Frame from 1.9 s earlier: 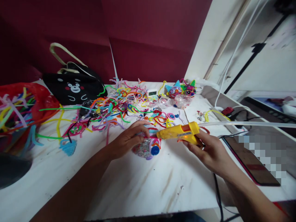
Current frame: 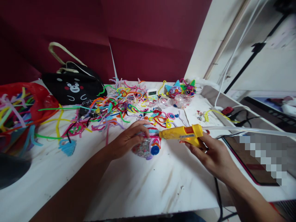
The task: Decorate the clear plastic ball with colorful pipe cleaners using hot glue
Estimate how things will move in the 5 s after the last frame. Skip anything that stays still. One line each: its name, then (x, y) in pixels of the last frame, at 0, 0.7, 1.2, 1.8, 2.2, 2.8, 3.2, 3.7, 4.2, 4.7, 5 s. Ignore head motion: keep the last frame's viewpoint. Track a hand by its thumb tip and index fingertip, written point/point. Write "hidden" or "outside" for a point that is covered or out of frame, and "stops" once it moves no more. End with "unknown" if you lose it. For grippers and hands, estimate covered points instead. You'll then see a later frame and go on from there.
yellow hot glue gun: (186, 134) (183, 134) (187, 135) (186, 134) (183, 134) (194, 139) (183, 148) (175, 151) stops
right hand: (189, 145)/(187, 144) (188, 145)/(185, 145) (190, 146)/(188, 145) (189, 146)/(186, 145) (187, 145)/(185, 146) (199, 153)/(204, 157) (191, 153)/(189, 151) (160, 134)/(160, 137) stops

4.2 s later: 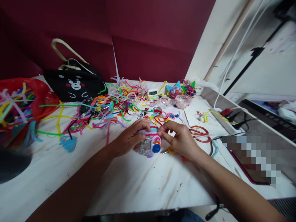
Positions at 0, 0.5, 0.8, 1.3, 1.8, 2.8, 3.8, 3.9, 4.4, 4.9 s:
clear plastic ball decorated with pipe cleaners: (148, 142) (149, 143) (149, 143) (151, 140) (153, 137) (154, 140) stops
left hand: (146, 135)/(149, 133) (147, 136)/(150, 133) (148, 136)/(151, 135) (149, 134)/(152, 132) (154, 130)/(158, 125) (151, 131)/(158, 132) stops
right hand: (159, 132)/(159, 134) (161, 134)/(160, 135) (161, 133)/(160, 135) (161, 131)/(161, 133) (165, 130)/(163, 132) (165, 132)/(163, 133) (164, 135)/(164, 130) (164, 135)/(164, 131) stops

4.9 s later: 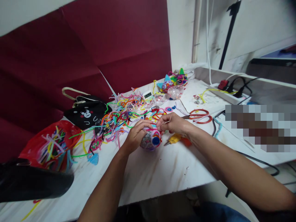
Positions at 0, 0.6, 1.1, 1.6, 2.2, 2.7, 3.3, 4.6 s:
yellow hot glue gun: (177, 139) (177, 139) (177, 139) (177, 139) (177, 139) (177, 139) (177, 139) (180, 127)
left hand: (146, 131)/(153, 130) (146, 130)/(149, 128) (146, 129)/(149, 129) (156, 148)/(151, 128) (147, 130)/(150, 129) (145, 131)/(148, 123) (145, 142)/(146, 122) (148, 141)/(150, 122)
right hand: (159, 130)/(158, 127) (158, 130)/(157, 127) (160, 130)/(157, 128) (161, 130)/(159, 128) (156, 131)/(158, 129) (153, 146)/(145, 121) (160, 138)/(146, 118) (192, 138)/(190, 135)

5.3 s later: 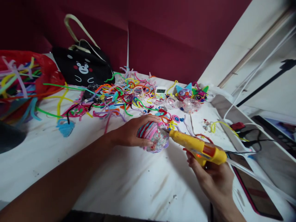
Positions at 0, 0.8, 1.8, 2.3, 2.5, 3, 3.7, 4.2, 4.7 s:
yellow hot glue gun: (198, 149) (190, 148) (190, 149) (190, 149) (191, 149) stops

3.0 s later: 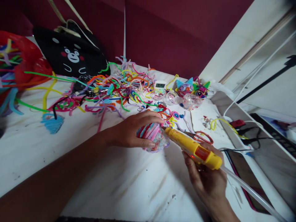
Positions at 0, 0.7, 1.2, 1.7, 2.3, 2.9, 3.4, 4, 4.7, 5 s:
yellow hot glue gun: (194, 149) (194, 150) (194, 150) (193, 151) (196, 152) (198, 153) (184, 156) stops
left hand: (154, 148)/(165, 125) (154, 148)/(163, 125) (154, 148)/(164, 126) (154, 149)/(163, 126) (153, 148)/(163, 126) (152, 147)/(161, 125) (153, 147)/(162, 125) (153, 146)/(161, 123) (154, 145)/(158, 118) (156, 147)/(158, 118)

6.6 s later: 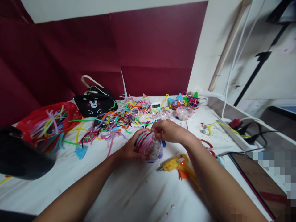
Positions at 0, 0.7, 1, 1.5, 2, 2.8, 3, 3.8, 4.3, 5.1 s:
clear plastic ball decorated with pipe cleaners: (149, 146) (149, 145) (149, 145) (149, 144) (150, 146) (150, 145) (150, 145) (152, 128) (163, 112) (161, 112)
left hand: (146, 161)/(147, 131) (146, 159)/(146, 132) (146, 158)/(146, 132) (147, 157)/(147, 132) (146, 165)/(149, 131) (149, 162)/(139, 133) (150, 161)/(138, 137) (151, 140)/(136, 115) (156, 119)/(149, 103) (158, 115)/(151, 102)
right hand: (155, 137)/(152, 134) (154, 138)/(151, 133) (154, 137)/(151, 133) (156, 137)/(153, 134) (157, 137)/(154, 133) (155, 136)/(155, 132) (155, 136)/(156, 133) (161, 117)/(162, 119) (173, 104)/(177, 109) (173, 105)/(177, 109)

